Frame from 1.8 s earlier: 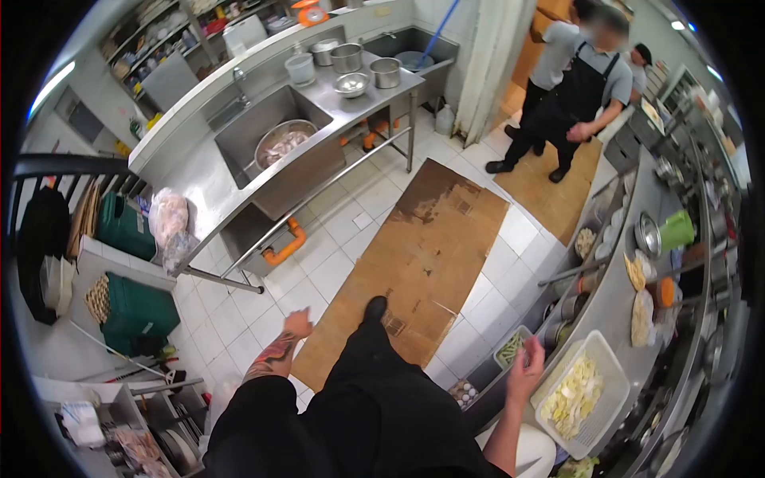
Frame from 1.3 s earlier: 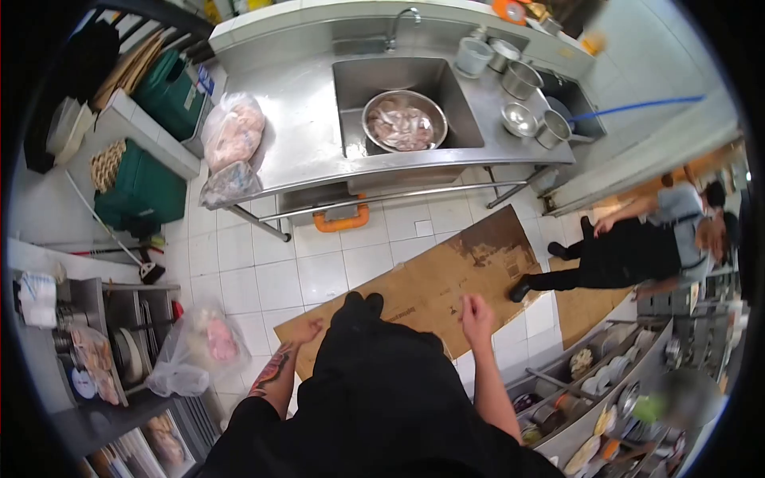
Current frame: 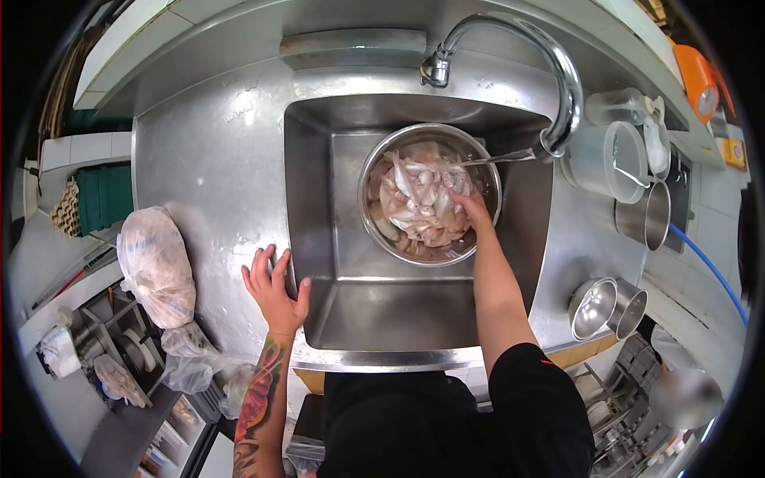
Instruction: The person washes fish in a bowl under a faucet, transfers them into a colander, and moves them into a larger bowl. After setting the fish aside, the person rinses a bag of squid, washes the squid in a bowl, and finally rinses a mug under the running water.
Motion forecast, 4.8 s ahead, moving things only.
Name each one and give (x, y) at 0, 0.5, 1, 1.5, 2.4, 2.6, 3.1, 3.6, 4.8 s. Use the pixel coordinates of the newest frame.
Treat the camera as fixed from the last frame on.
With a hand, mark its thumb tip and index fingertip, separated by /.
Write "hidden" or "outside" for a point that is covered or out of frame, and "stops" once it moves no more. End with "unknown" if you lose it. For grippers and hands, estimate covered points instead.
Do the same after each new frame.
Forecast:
right hand: (449, 189)/(458, 176) (455, 190)/(447, 189) (465, 168)/(481, 154) (415, 150)/(413, 149) (429, 158)/(419, 166) (430, 160)/(413, 166) (454, 168)/(433, 177) (464, 173)/(432, 185) (441, 188)/(447, 178)

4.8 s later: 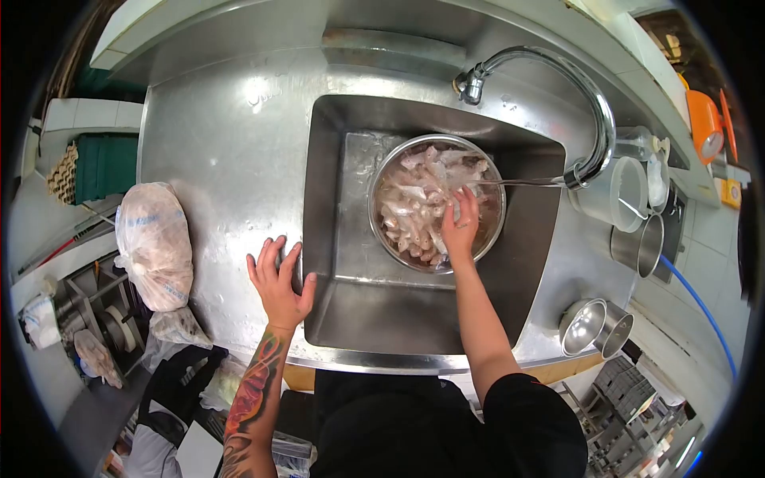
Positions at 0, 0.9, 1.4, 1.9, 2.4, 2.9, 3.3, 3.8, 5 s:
left hand: (313, 270)/(299, 244) (308, 272)/(296, 247) (307, 276)/(296, 252) (306, 280)/(293, 256) (280, 366)/(256, 351) (321, 436)/(318, 436) (374, 426)/(371, 423) (338, 427)/(335, 423) (153, 343)/(152, 337)
right hand: (453, 198)/(460, 189) (512, 121)/(496, 135) (477, 134)/(468, 150) (446, 217)/(445, 215) (466, 388)/(453, 377) (435, 310)/(437, 290) (419, 342)/(427, 333) (423, 338)/(432, 330) (114, 340)/(105, 332)

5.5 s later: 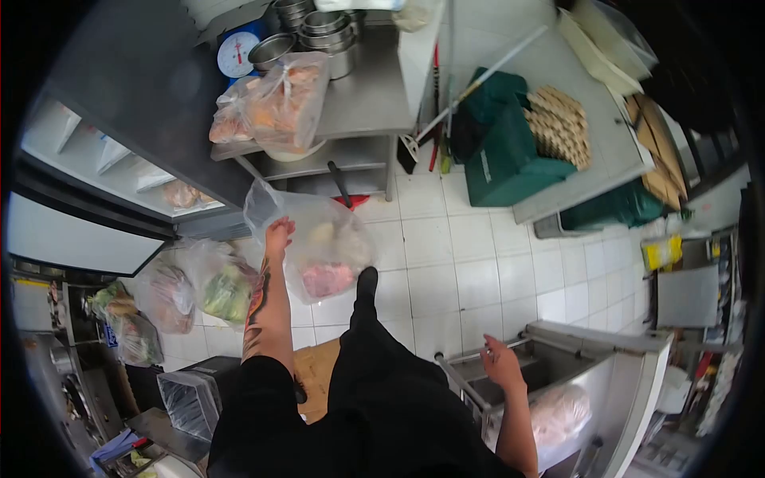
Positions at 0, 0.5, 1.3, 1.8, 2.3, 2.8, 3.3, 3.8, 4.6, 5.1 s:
perforated steel colander: hidden hidden hidden (362, 169) (416, 197) (434, 218) (445, 129) (498, 214) (454, 265) (492, 320)
stack of nested steel bowls: (294, 149) (294, 162) (293, 185) (317, 188) (374, 224) (401, 210) (395, 207) (322, 209) (311, 170) (306, 152)
left hand: (290, 220)/(290, 218) (270, 149)/(273, 144) (302, 190)/(296, 182) (284, 223)/(286, 218) (332, 252)/(334, 248) (358, 241)/(362, 238) (357, 239)/(359, 234) (292, 252)/(291, 247) (283, 142)/(288, 139) (376, 246)/(385, 254)
right hand: (486, 348)/(489, 330) (376, 233)/(374, 228) (316, 174)/(316, 174) (355, 187)/(355, 185) (426, 193)/(434, 194) (452, 178)/(461, 179) (495, 139)/(494, 126) (547, 247)/(544, 250) (478, 309)/(475, 309) (489, 391)/(486, 386)

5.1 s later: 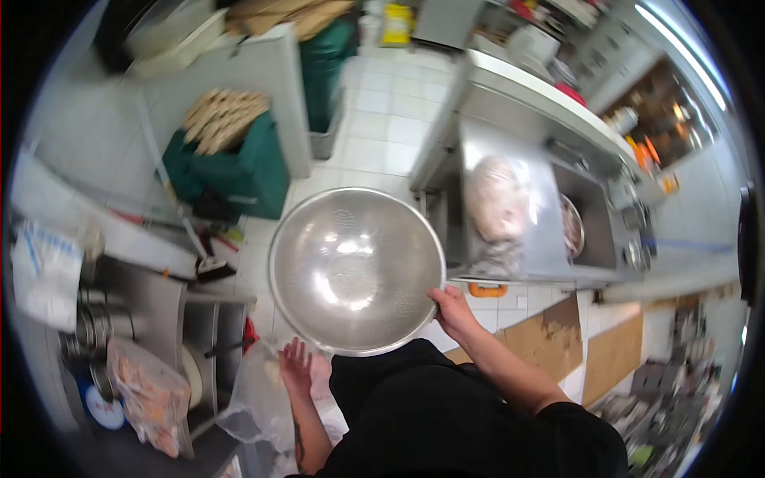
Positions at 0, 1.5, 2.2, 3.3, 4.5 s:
large steel mixing bowl: (571, 227) (571, 227) (545, 231) (548, 245) (565, 241)
perforated steel colander: (356, 271) (598, 192) (579, 192) (569, 195) (563, 199)
left hand: (276, 350)/(287, 340) (589, 212)/(592, 187) (577, 214)/(581, 194) (562, 197)/(564, 179) (557, 195)/(554, 181)
right hand: (431, 287)/(425, 289) (594, 250)/(591, 251) (563, 255)/(563, 253) (568, 262)/(564, 261) (583, 256)/(579, 255)

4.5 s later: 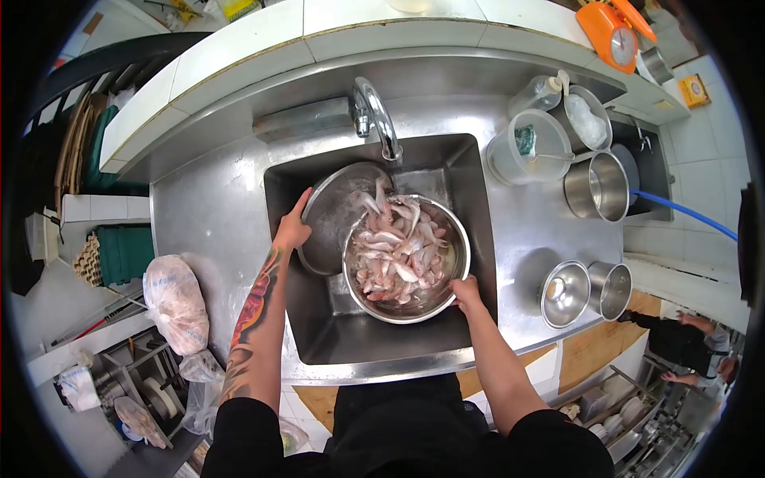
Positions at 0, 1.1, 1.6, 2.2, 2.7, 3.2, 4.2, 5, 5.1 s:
large steel mixing bowl: (406, 259) (412, 274) (420, 278) (399, 225) (396, 223) (373, 246) (384, 263) (347, 270) (360, 267)
pile of small fish: (399, 251) (380, 239) (389, 252) (376, 246) (384, 246) (400, 256) hidden hidden hidden
perforated steel colander: (339, 215) (343, 216) (371, 231) (369, 253) (382, 247) (400, 265) hidden (443, 266) (443, 266)
left hand: (303, 227)/(310, 188) (307, 210)/(320, 177) (336, 223)/(341, 205) (351, 273)/(334, 273) (378, 278)/(378, 277) (379, 269)/(377, 266) (345, 352)/(346, 338) (290, 287)/(291, 277) (301, 274)/(303, 265)
right hand: (451, 282)/(450, 275) (459, 280)/(459, 282) (468, 272)/(469, 272) (417, 248)/(395, 205) (455, 262)/(404, 233) (447, 271)/(384, 267) (461, 289)/(461, 269) (351, 176)/(351, 159) (399, 168)/(388, 163)

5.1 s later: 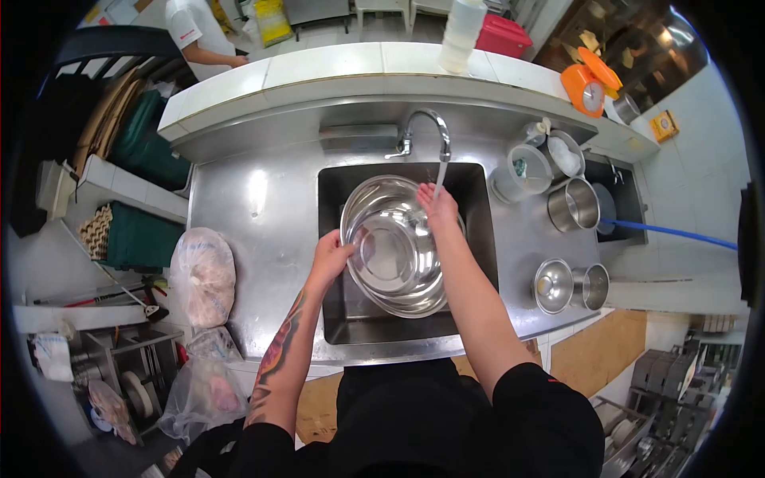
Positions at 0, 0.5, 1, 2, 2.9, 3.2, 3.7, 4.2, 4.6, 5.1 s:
large steel mixing bowl: (398, 247) (430, 240) (432, 237) (404, 227) (410, 239) (413, 231) (388, 266) (391, 290) (355, 347) (243, 460)
left hand: (353, 245)/(355, 239) (393, 218)/(396, 213) (387, 227)/(390, 219) (394, 260)/(390, 258) (362, 239)/(363, 239) (380, 241)/(376, 246) (387, 333)/(381, 338) (381, 357)/(377, 360) (351, 391)/(347, 397) outside
right hand: (428, 181)/(419, 179) (446, 162)/(423, 175) (425, 160)/(401, 169) (417, 177)/(405, 176) (433, 167)/(408, 175) (437, 158)/(413, 162) (409, 243)/(388, 250) (414, 276)/(392, 275) (368, 344)/(349, 332) outside/(253, 471)

